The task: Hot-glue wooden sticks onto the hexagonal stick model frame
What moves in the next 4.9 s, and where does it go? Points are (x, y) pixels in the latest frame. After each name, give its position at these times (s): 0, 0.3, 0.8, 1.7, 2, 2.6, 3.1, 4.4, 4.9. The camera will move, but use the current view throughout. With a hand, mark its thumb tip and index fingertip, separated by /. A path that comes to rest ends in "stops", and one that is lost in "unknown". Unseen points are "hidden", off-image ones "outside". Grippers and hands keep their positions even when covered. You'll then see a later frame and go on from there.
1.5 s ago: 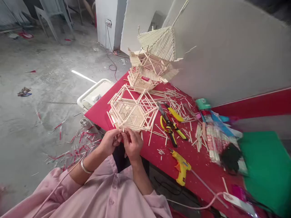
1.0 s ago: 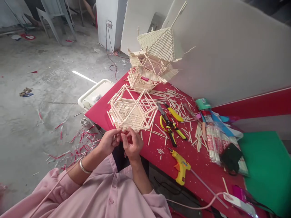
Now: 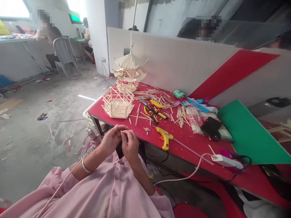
yellow hot glue gun: (165, 136) (165, 136) (165, 136) (166, 136) (168, 138) (149, 122) (140, 121) (137, 120) (137, 120)
short wooden stick: (121, 131) (126, 130) (124, 127) (124, 120) (123, 119) (125, 120) (129, 122) (126, 119) (126, 119)
left hand: (119, 125)/(124, 127) (127, 133)/(126, 131) (125, 126)/(122, 125) (125, 120)/(125, 121) (122, 120)/(123, 120) (125, 120)/(124, 123) (130, 120)/(128, 126) (127, 118)/(127, 122) (126, 117)/(126, 122)
right hand: (123, 133)/(121, 133) (128, 132)/(126, 132) (124, 127)/(124, 129) (166, 140)/(169, 139) (165, 144)/(169, 145) (140, 125)/(144, 130) (131, 122)/(134, 128) (128, 120)/(130, 126) (127, 120)/(129, 125)

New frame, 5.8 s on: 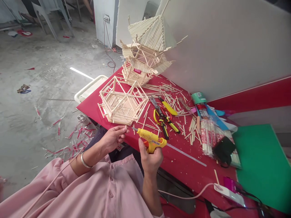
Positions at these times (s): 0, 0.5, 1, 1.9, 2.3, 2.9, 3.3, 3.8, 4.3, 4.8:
yellow hot glue gun: (153, 139) (151, 138) (149, 137) (145, 136) (141, 139) (149, 135) (147, 133) stops
short wooden stick: (126, 127) (129, 129) (130, 129) (130, 135) (128, 132) (126, 127) (126, 125) stops
left hand: (128, 128)/(126, 128) (129, 131)/(128, 131) (129, 132)/(127, 129) (131, 135)/(127, 133) (128, 140)/(127, 135) (129, 129)/(126, 129) (128, 126)/(127, 126) stops
right hand: (140, 139)/(146, 149) (141, 139)/(146, 149) (141, 139)/(146, 148) (133, 139)/(140, 145) (135, 140)/(137, 147) (140, 141)/(145, 144) (138, 134)/(147, 134) (140, 134)/(147, 133) stops

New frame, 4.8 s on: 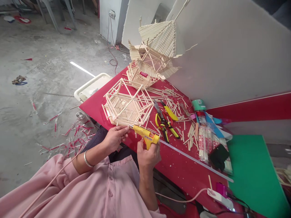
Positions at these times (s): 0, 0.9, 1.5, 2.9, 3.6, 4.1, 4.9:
yellow hot glue gun: (147, 136) (152, 139) (154, 142) (153, 140) stops
left hand: (130, 128)/(129, 128) (131, 127)/(129, 129) (131, 127)/(128, 129) (130, 126)/(124, 132) stops
right hand: (144, 139)/(150, 137) (140, 140)/(149, 142) (152, 149)/(153, 148) (129, 131)/(129, 129) stops

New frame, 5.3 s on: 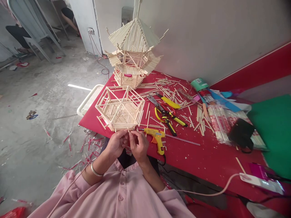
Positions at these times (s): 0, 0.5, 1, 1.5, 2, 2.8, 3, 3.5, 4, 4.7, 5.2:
right hand: (130, 134)/(130, 133) (130, 134)/(131, 130) (130, 134)/(132, 127) (130, 134)/(130, 126) stops

